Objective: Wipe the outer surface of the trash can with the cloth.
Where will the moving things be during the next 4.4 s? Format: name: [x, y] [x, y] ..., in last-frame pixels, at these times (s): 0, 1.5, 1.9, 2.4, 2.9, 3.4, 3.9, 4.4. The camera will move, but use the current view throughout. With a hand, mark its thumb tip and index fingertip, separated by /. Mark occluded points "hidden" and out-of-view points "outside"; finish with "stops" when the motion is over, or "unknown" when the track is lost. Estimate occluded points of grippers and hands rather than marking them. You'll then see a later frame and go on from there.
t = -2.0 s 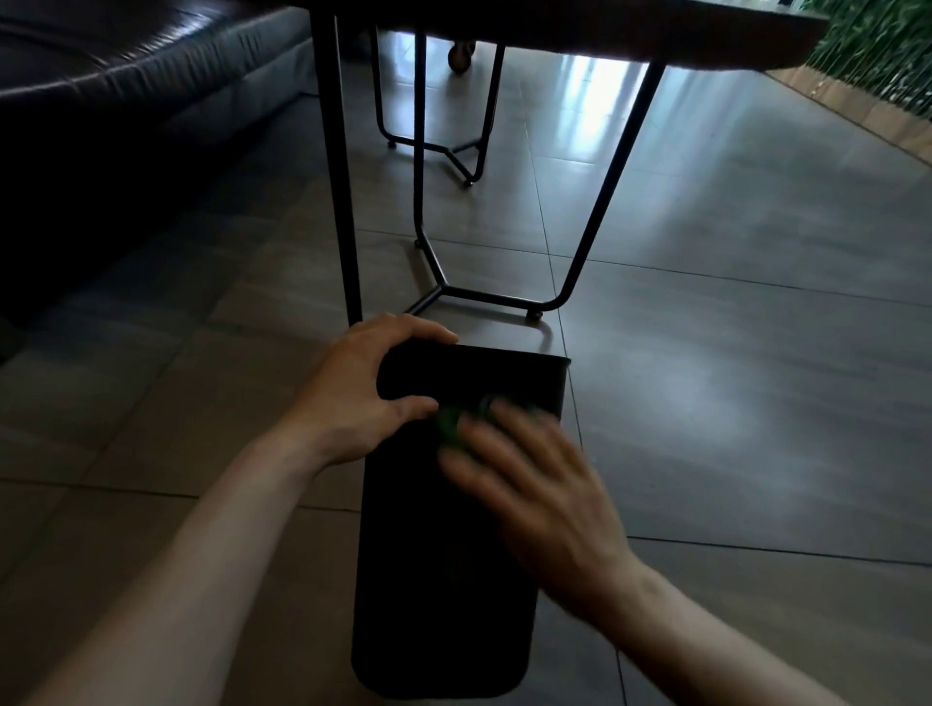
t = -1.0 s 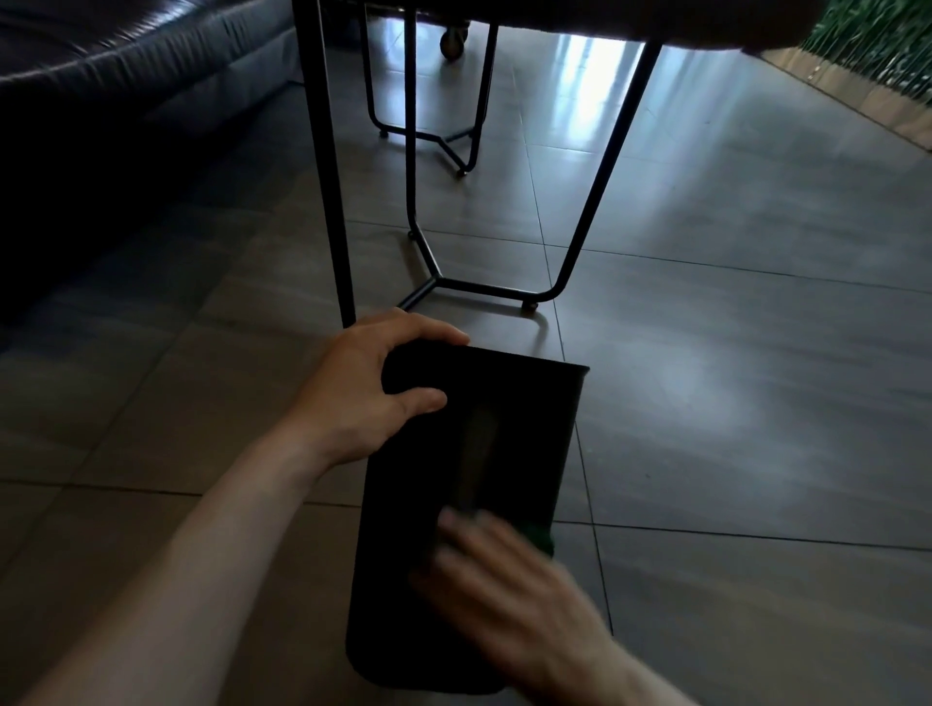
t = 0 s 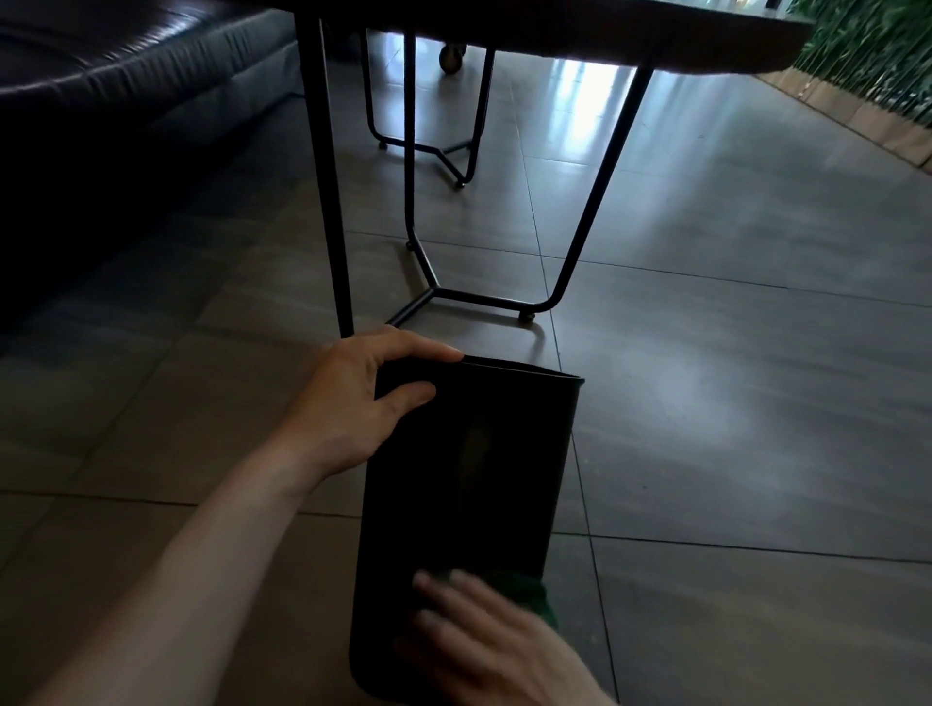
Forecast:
green cloth: [502, 600] [509, 582] [523, 569] [517, 567] [546, 452] [506, 483] [524, 412] [548, 381]
left hand: [429, 389]/[457, 355] [443, 386]/[466, 350] [442, 391]/[468, 354] [446, 392]/[473, 357] [449, 397]/[476, 361] [453, 394]/[480, 359] [455, 397]/[486, 367] [457, 402]/[489, 369]
right hand: [407, 623]/[386, 572] [465, 633]/[424, 609] [460, 619]/[424, 581] [476, 609]/[442, 579] [533, 494]/[539, 448] [491, 525]/[486, 492] [515, 452]/[515, 410] [532, 412]/[541, 369]

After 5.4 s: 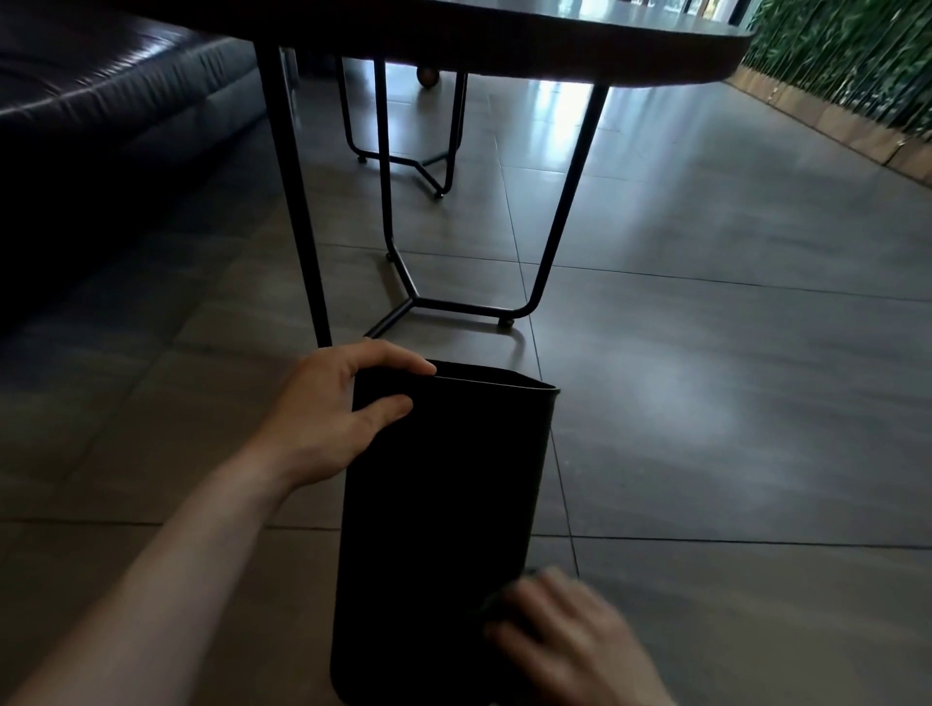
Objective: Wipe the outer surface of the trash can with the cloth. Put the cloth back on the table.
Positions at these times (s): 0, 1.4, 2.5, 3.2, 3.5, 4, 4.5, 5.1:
black trash can: [440, 530] [498, 474] [499, 467] [657, 359] stops
green cloth: [502, 609] [572, 520] [626, 438] [701, 417] [756, 371] [709, 328] [839, 129] hidden
left hand: [406, 401]/[433, 370] [434, 387]/[415, 342] [437, 416]/[402, 350] [726, 493]/[711, 288] [668, 391]/[727, 295] [618, 337]/[669, 309] [642, 99]/[758, 35] unknown
right hand: [492, 644]/[494, 635] [531, 486]/[548, 474] [597, 427]/[613, 410] [676, 420]/[666, 356] [756, 413]/[729, 328] [753, 374]/[736, 322] [889, 180]/[842, 149] unknown

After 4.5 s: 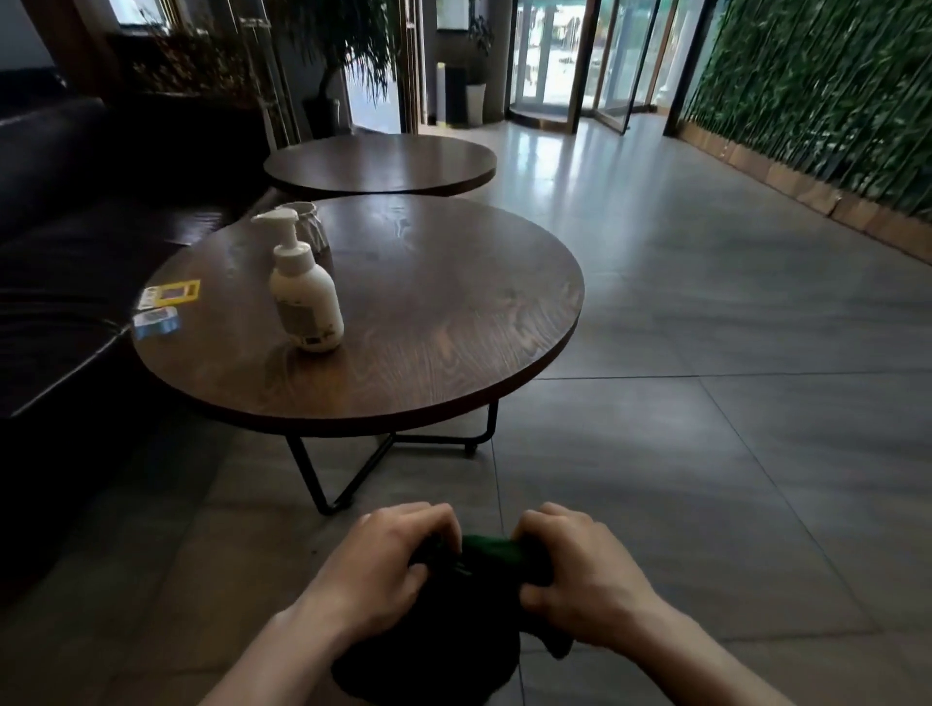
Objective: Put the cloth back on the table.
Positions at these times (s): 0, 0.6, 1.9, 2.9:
green cloth: [498, 568] [663, 428] outside [484, 196]
left hand: [411, 569]/[451, 545] [385, 378]/[541, 287] outside [438, 210]/[458, 179]
right hand: [524, 586]/[520, 551] [732, 492]/[675, 406] outside [501, 198]/[498, 187]

